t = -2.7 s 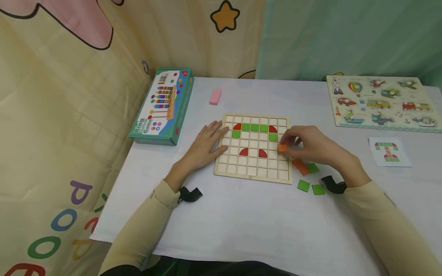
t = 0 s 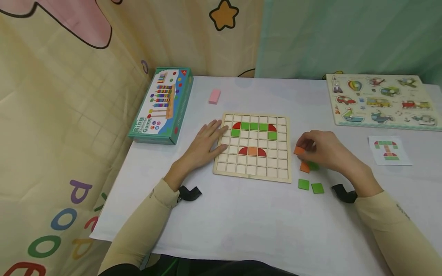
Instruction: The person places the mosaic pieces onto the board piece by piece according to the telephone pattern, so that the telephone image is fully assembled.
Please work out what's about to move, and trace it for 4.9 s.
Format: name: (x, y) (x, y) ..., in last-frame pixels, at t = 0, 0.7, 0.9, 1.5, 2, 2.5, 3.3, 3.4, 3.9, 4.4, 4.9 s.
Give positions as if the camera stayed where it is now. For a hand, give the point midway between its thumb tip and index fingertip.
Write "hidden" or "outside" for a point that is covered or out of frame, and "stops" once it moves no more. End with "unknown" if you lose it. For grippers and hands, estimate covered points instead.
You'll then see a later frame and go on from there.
orange square tile: (299, 151) (269, 141) (260, 142) (253, 143) stops
green square tile: (313, 166) (313, 166) (313, 166) (313, 166) (313, 166) (313, 164) (276, 160) (271, 161) (261, 161) stops
right hand: (299, 153) (268, 143) (258, 141) (254, 144) (286, 148) (313, 165) (276, 164) (270, 164) (263, 166) (294, 164) (301, 162)

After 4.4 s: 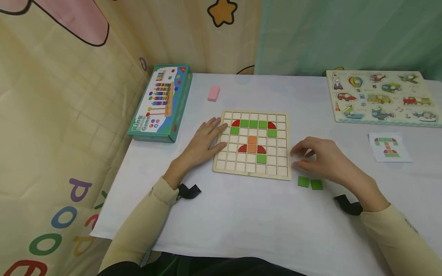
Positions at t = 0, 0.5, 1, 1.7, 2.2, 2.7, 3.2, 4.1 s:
orange square tile: (303, 163) (305, 161) (263, 134) (253, 133) (253, 133) (263, 132) stops
right hand: (293, 161) (301, 159) (260, 133) (251, 134) (253, 133) (257, 138) (257, 156) (283, 159)

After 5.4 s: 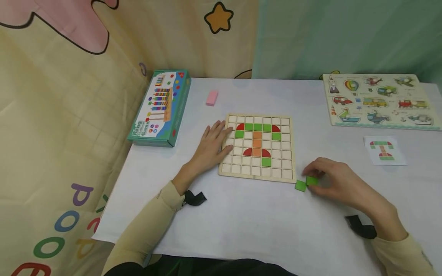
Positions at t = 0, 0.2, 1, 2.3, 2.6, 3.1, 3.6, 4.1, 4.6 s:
green square tile: (311, 181) (309, 178) (263, 160) stops
green square tile: (300, 186) (300, 186) (300, 186) (305, 186) (307, 184) (293, 167) (276, 164) (258, 159) (246, 160)
right hand: (307, 183) (303, 180) (260, 162) (299, 184) (301, 183) (289, 169) (272, 166) (252, 161) (244, 160)

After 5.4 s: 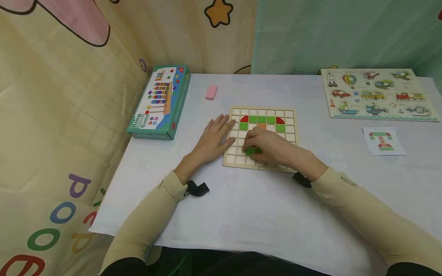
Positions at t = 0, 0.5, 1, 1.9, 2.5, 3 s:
right hand: (246, 156) (255, 154) (268, 149) (258, 156) (282, 124) (273, 129)

